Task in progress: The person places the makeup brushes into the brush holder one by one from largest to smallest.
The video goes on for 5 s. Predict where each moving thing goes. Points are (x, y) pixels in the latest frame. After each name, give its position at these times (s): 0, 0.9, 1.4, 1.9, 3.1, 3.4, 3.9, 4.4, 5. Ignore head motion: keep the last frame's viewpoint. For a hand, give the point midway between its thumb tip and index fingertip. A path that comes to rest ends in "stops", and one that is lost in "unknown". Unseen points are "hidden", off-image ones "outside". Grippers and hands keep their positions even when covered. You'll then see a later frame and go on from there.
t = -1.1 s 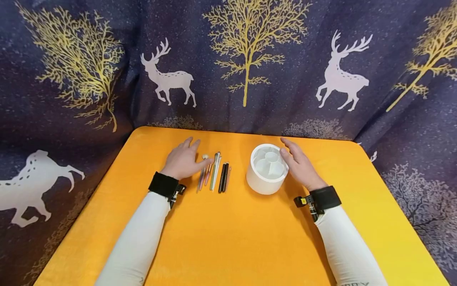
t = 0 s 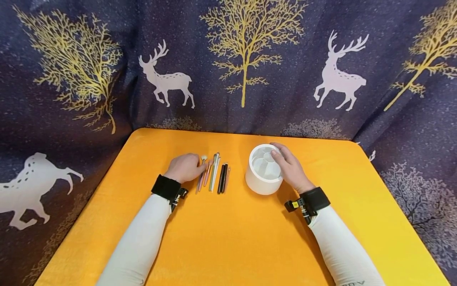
fan makeup brush with white bristles: (201, 175) (199, 174) (198, 174) (198, 175) (197, 168) (200, 164) (207, 157) (214, 152) (230, 149)
left hand: (201, 167) (201, 169) (200, 170) (201, 171) (198, 169) (200, 162) (207, 153) (215, 150) (228, 145)

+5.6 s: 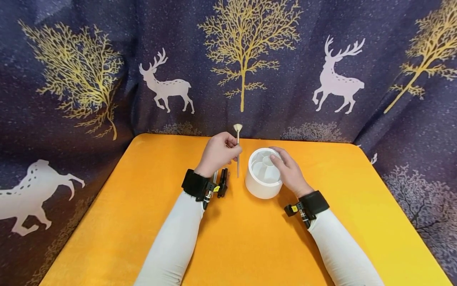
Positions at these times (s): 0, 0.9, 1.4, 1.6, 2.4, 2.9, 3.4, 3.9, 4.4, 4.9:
fan makeup brush with white bristles: (238, 150) (243, 139) (249, 142) (252, 145) (256, 152) stops
left hand: (237, 146) (241, 137) (248, 142) (250, 145) (239, 139) (223, 142) (212, 148) (203, 160) (202, 171) (201, 175)

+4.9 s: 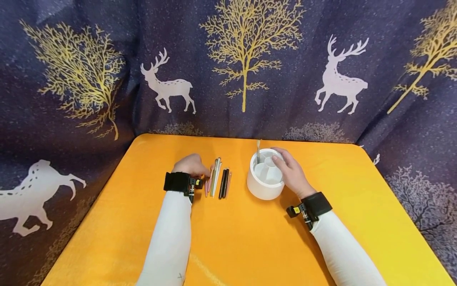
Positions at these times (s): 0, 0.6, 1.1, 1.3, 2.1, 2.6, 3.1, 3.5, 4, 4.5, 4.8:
slim pink makeup brush: (206, 185) (207, 185) (204, 181) (204, 180) (203, 174) (208, 165) (212, 153) (217, 148) (224, 144) (234, 144) (240, 145)
left hand: (203, 175) (202, 177) (204, 176) (205, 175) (205, 170) (208, 160) (211, 147) (213, 143) (222, 140) (230, 141) (237, 141)

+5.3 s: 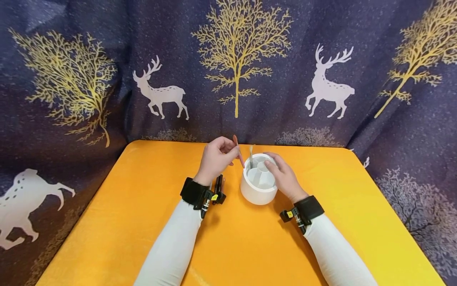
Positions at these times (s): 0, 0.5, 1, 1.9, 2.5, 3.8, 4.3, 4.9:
slim pink makeup brush: (239, 151) (244, 156) (247, 160) (248, 165) stops
left hand: (237, 148) (242, 152) (245, 158) (227, 151) (216, 150) (202, 167) (202, 176) (203, 180)

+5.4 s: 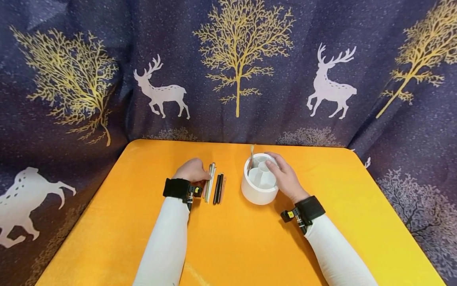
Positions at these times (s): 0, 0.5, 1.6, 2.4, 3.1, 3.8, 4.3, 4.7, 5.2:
pink makeup brush with wide brown bristles: (205, 186) (203, 185) (209, 168) (217, 155) (226, 151) (236, 149) (243, 151) (247, 156) (249, 159)
left hand: (205, 181) (205, 179) (209, 159) (216, 150) (225, 146) (234, 145) (240, 147) (245, 152) (247, 155)

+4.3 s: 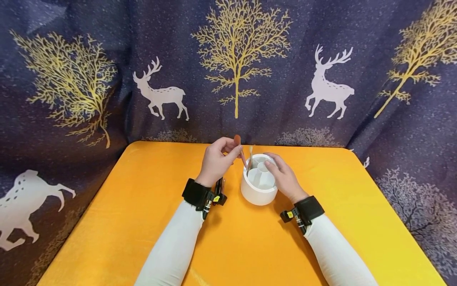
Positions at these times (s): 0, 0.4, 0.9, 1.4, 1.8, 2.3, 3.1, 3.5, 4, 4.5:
pink makeup brush with wide brown bristles: (241, 152) (245, 157) (247, 160) (250, 163) stops
left hand: (239, 147) (244, 153) (246, 156) (243, 151) (234, 148) (230, 148) (222, 149) (215, 155) (210, 168) (208, 174)

